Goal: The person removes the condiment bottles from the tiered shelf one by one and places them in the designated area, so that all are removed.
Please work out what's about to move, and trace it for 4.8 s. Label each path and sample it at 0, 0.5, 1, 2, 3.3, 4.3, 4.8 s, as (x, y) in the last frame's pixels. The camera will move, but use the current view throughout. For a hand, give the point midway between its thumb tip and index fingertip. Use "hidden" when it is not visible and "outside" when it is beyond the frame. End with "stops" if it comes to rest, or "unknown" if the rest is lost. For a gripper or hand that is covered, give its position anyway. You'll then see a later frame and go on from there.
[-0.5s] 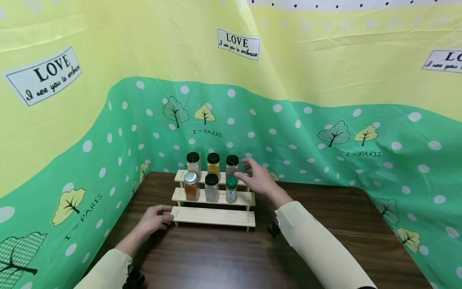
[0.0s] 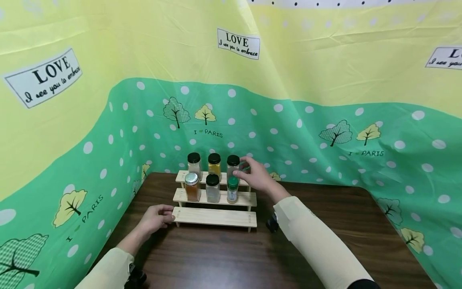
black-lidded jar of gray-brown spice: (233, 166) (233, 166) (232, 167) (255, 170) (273, 200) stops
right hand: (243, 166) (243, 167) (242, 168) (267, 169) (285, 199) stops

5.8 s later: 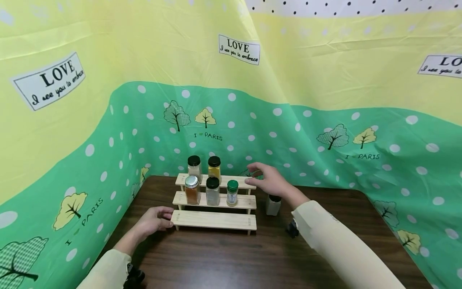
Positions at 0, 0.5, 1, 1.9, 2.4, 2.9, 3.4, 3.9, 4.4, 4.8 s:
black-lidded jar of yellow spice: (214, 168) (214, 168) (214, 167) (214, 167) (213, 168) (227, 165) (256, 163) (283, 170) (295, 186) (291, 200)
right hand: (253, 174) (228, 166) (222, 166) (222, 166) (222, 167) (237, 160) (266, 160) (296, 165) (307, 182) (302, 196)

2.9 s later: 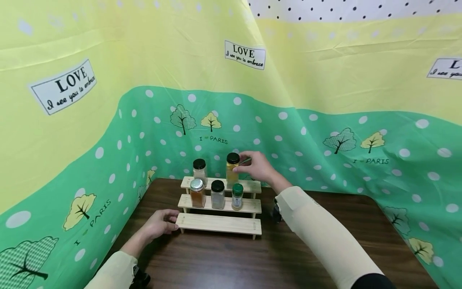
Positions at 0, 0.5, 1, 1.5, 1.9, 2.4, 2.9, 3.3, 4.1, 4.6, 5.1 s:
black-lidded jar of yellow spice: (232, 168) (261, 167) (289, 173) (301, 191) (296, 205) stops
right hand: (242, 163) (271, 163) (301, 169) (313, 187) (308, 200) (307, 207) (307, 208) (307, 207) (302, 193) (275, 177) (240, 168)

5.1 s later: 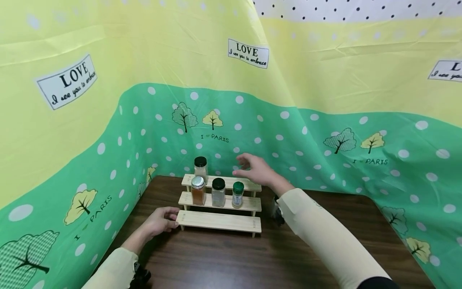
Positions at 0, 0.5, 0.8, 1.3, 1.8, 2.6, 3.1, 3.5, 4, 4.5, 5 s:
black-lidded jar of cream powder: (201, 168) (201, 168) (201, 168) (201, 167) (201, 167) (208, 168) (228, 162) (251, 162) (281, 173) (309, 184) (318, 198)
right hand: (241, 166) (218, 165) (212, 166) (209, 167) (208, 168) (217, 165) (238, 158) (262, 159) (293, 169) (323, 179) (332, 194)

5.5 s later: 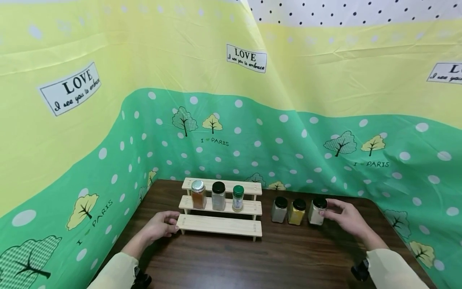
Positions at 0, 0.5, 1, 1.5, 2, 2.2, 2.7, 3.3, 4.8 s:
small green-capped spice bottle: (238, 198) (238, 198) (238, 198) (238, 198) (238, 198) (238, 198) (238, 198) (238, 198) (282, 214)
right hand: (329, 207) (328, 211) (329, 211) (330, 206) (309, 191) (285, 193) (252, 196) (245, 197) (292, 213)

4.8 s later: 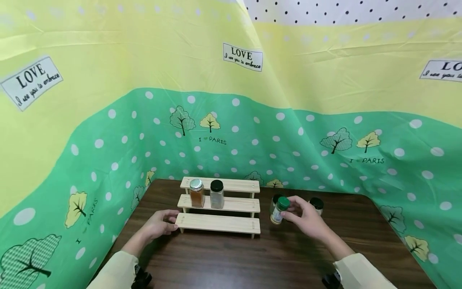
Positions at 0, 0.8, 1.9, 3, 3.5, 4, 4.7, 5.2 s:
small green-capped spice bottle: (279, 210) (280, 225) (280, 218) (280, 218) (280, 218) (280, 218) (280, 218) hidden
black-lidded jar of gray-white seasoning: (217, 194) (217, 194) (217, 194) (217, 194) (217, 194) (217, 194) (216, 194) (226, 192)
right hand: (289, 210) (289, 223) (278, 206) (226, 192) (225, 193) (225, 192) (225, 194) (235, 190)

